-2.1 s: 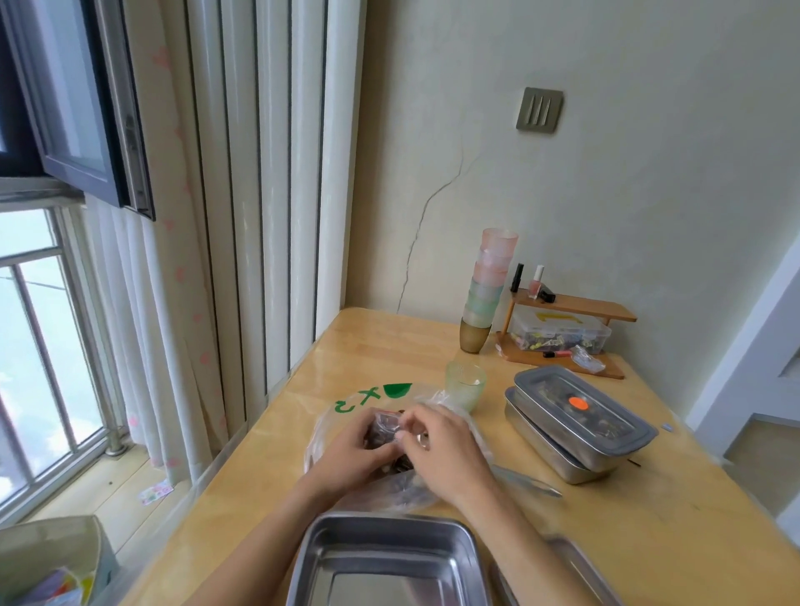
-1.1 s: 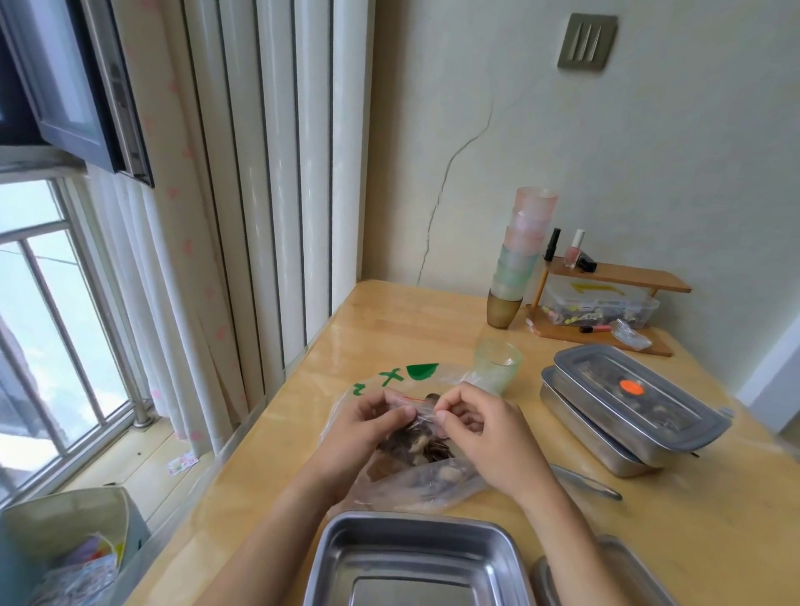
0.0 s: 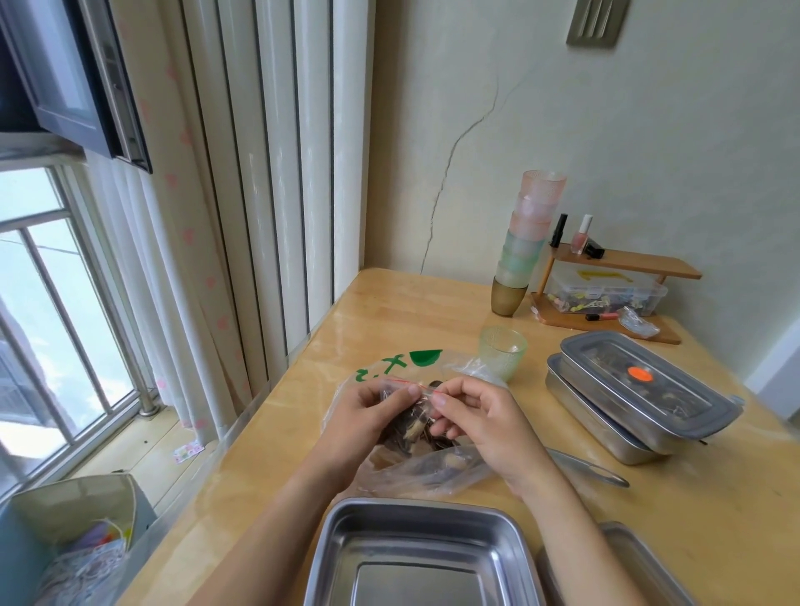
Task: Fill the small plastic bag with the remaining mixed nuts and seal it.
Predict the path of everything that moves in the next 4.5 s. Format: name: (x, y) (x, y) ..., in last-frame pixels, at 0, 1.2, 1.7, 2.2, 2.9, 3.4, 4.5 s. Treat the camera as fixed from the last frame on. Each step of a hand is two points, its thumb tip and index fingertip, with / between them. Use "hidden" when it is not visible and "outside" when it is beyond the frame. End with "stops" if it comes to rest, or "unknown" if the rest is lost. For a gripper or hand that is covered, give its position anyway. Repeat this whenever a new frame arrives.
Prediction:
small clear zip bag: (408, 419) (410, 420) (411, 421) (416, 421) (416, 424) (425, 416) (423, 423)
right hand: (436, 398)/(432, 403) (438, 401)/(437, 407) (433, 398)/(434, 406) (439, 397)/(442, 406) (431, 400)/(433, 407) (440, 398)/(442, 406) (429, 399)/(446, 411)

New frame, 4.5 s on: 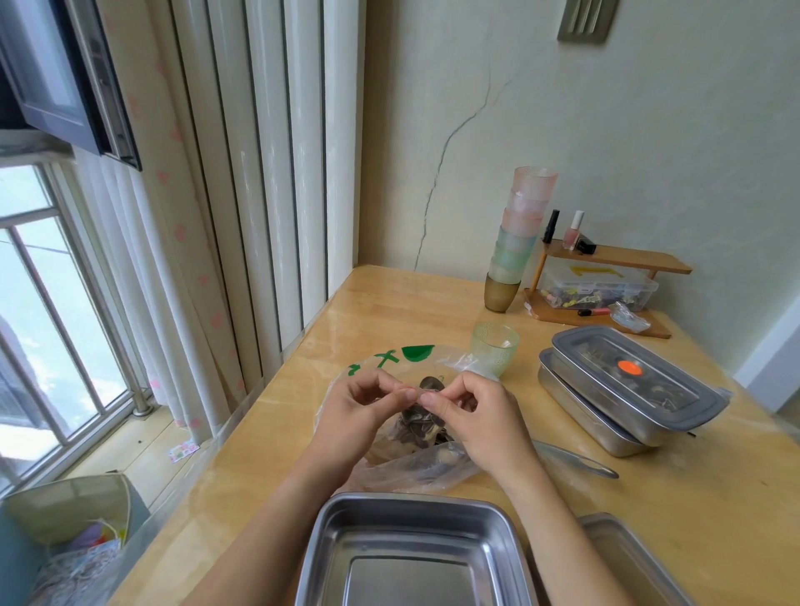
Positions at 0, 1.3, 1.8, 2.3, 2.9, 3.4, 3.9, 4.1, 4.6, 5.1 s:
small clear zip bag: (416, 419) (404, 422) (382, 559) (351, 555) stops
small clear zip bag: hidden hidden hidden hidden hidden hidden hidden (491, 334) (458, 367) (424, 407)
left hand: (414, 394)/(408, 400) (408, 429)/(407, 399) (354, 472)/(370, 485) (341, 482)/(367, 500) (282, 420)/(314, 389) (352, 422)/(322, 369) (344, 420)/(328, 372) (346, 421)/(329, 372) (295, 398)/(302, 379) (415, 423)/(434, 395)
right hand: (421, 394)/(439, 407) (415, 426)/(410, 412) (392, 522)/(400, 537) (346, 533)/(377, 523) (483, 408)/(481, 426) (506, 332)/(496, 338) (503, 336)/(508, 324) (514, 320)/(506, 321) (472, 365)/(469, 365) (437, 389)/(440, 449)

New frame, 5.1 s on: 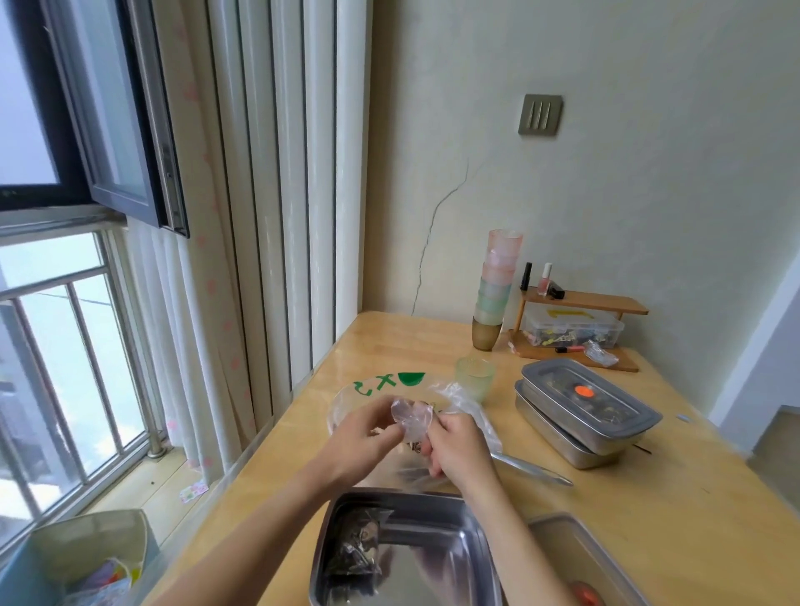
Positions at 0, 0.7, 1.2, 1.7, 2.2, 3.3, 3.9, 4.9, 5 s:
small clear zip bag: (411, 419) (419, 413) (408, 416) (421, 434) (423, 433) (421, 434) (420, 426) (401, 421) (399, 421)
left hand: (403, 428)/(419, 409) (404, 392)/(410, 408) (388, 395)/(394, 412) (426, 408)/(420, 422) (418, 420)/(418, 427) (418, 419)/(414, 423) (434, 457)/(433, 386) (425, 431)/(404, 415) (419, 432)/(398, 414)
right hand: (422, 405)/(424, 453) (426, 422)/(427, 427) (424, 413)/(423, 418) (419, 417)/(422, 433) (427, 419)/(422, 428) (423, 423)/(423, 429) (436, 421)/(441, 414) (419, 408)/(401, 410) (429, 400)/(406, 411)

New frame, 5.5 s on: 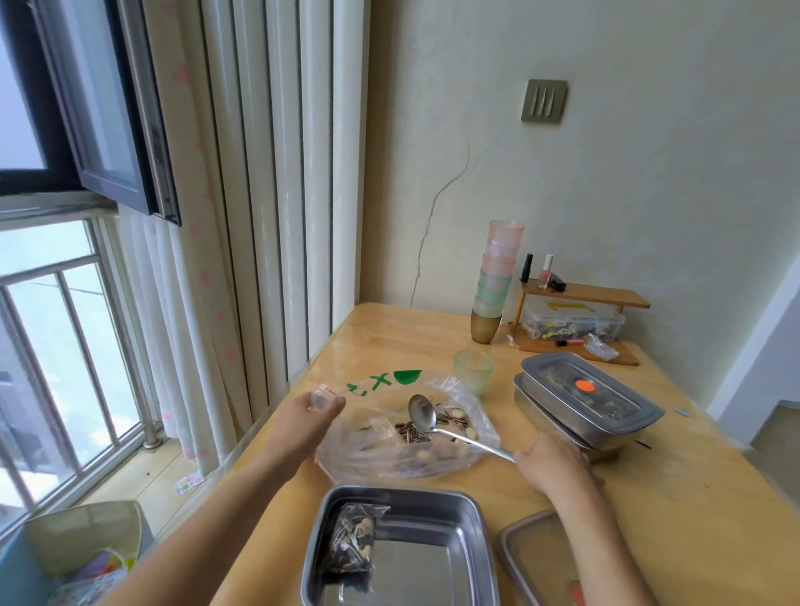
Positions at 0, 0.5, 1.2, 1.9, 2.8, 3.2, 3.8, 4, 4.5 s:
small clear zip bag: (321, 399) (336, 363) (369, 372) (429, 396) (427, 368) (406, 388) (386, 416) (392, 414) (390, 407)
long metal spoon: (478, 444) (471, 429) (464, 419) (472, 429) (476, 444) (465, 436) (479, 408) (476, 396) (426, 392)
mixed nuts and seeds: (429, 430) (429, 430) (429, 430) (417, 439) (417, 440) (415, 432) (418, 420) (414, 416) (414, 431)
left hand: (345, 396)/(333, 411) (358, 362)/(347, 388) (376, 379)/(366, 365) (432, 405)/(428, 394) (420, 372)/(411, 372) (411, 396)/(406, 382) (388, 430)/(376, 405) (401, 430)/(384, 408) (412, 419)/(389, 404)
right hand: (520, 453)/(526, 452) (506, 430)/(514, 418) (507, 384)/(490, 406) (498, 398)/(489, 419) (514, 416)/(504, 431) (498, 420)/(485, 428) (524, 386)/(509, 397) (517, 371)/(504, 382) (449, 390)/(438, 392)

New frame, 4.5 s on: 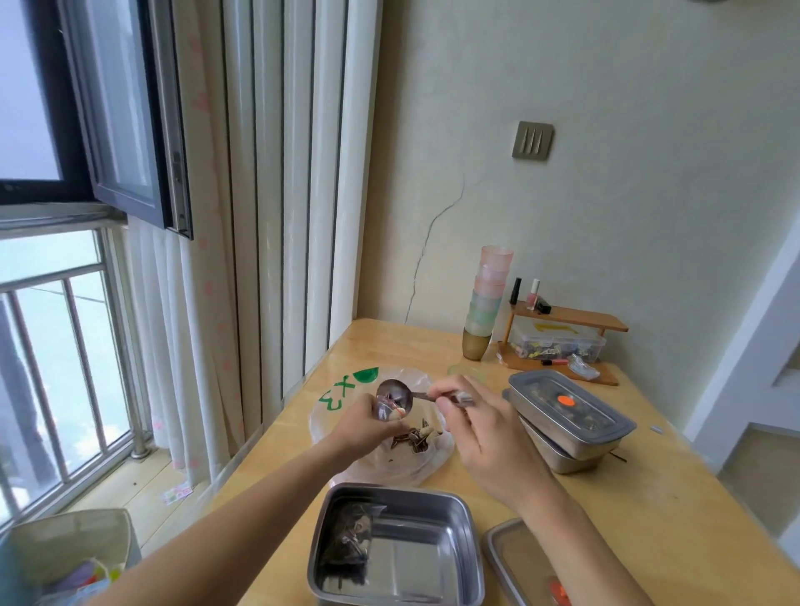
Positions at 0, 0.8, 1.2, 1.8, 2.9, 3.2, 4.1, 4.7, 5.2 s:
small clear zip bag: (388, 415) (382, 410) (393, 392) hidden (389, 413) (374, 432) (387, 422) stops
long metal spoon: (425, 396) (447, 382) (466, 434) (475, 432) (458, 453) (462, 432) (425, 397) stops
mixed nuts and seeds: (411, 437) (411, 437) (407, 440) (412, 440) (405, 447) (408, 430) (394, 407) (393, 400) (395, 445)
left hand: (407, 426)/(386, 413) (390, 413)/(378, 394) (400, 397)/(398, 384) (420, 414)/(430, 405) (388, 435)/(403, 377) (377, 443)/(352, 378) (404, 423)/(374, 383) stops
right hand: (444, 396)/(434, 398) (481, 377)/(468, 379) (506, 401)/(492, 421) (504, 407)/(495, 430) (498, 439)/(486, 446) (507, 414)/(494, 423) (442, 389)/(437, 395) (440, 396)/(435, 393) (439, 402)/(429, 398)

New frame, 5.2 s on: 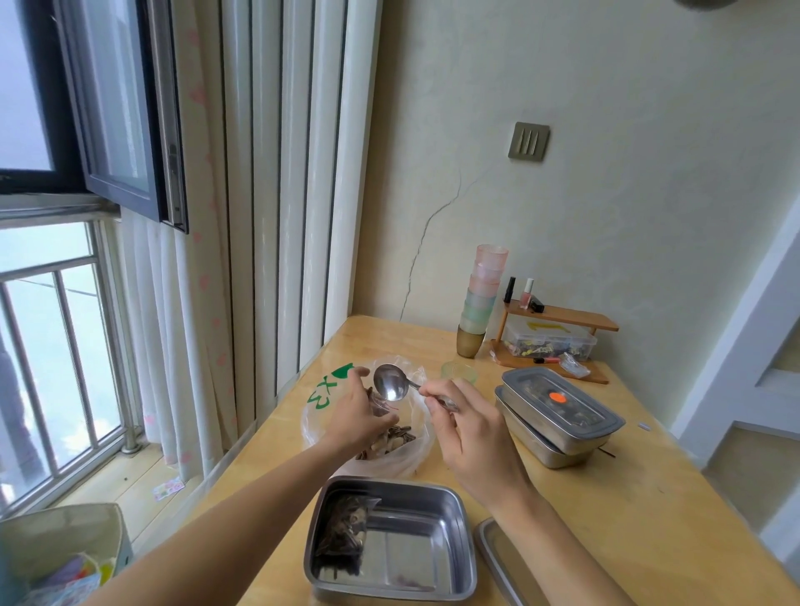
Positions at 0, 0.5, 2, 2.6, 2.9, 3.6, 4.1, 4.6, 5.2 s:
small clear zip bag: (379, 417) (376, 413) (410, 384) (371, 403) (369, 416) (372, 409) (370, 419) (356, 410) (379, 426)
long metal spoon: (420, 389) (450, 390) (450, 419) (466, 420) (456, 386) (409, 375) (408, 384) (439, 412) (439, 437)
large plastic bag with green print: (371, 420) (371, 420) (398, 418) (375, 408) (363, 418) stops
mixed nuts and seeds: (390, 440) (390, 440) (412, 448) (404, 435) (398, 393) (378, 396) (370, 433) (357, 425) (381, 435)
left hand: (394, 417)/(371, 375) (387, 418)/(377, 408) (413, 358)/(409, 356) (378, 406)/(367, 390) (382, 418)/(367, 395) (388, 416)/(367, 393) (384, 419)/(369, 397) (365, 416)/(356, 373) (395, 421)/(380, 409)
right hand: (435, 397)/(425, 392) (479, 381)/(472, 388) (458, 383)/(459, 399) (500, 399)/(486, 407) (498, 362)/(483, 374) (424, 377)/(417, 376) (424, 380)/(414, 381) (478, 383)/(467, 399) (454, 443)/(441, 459)

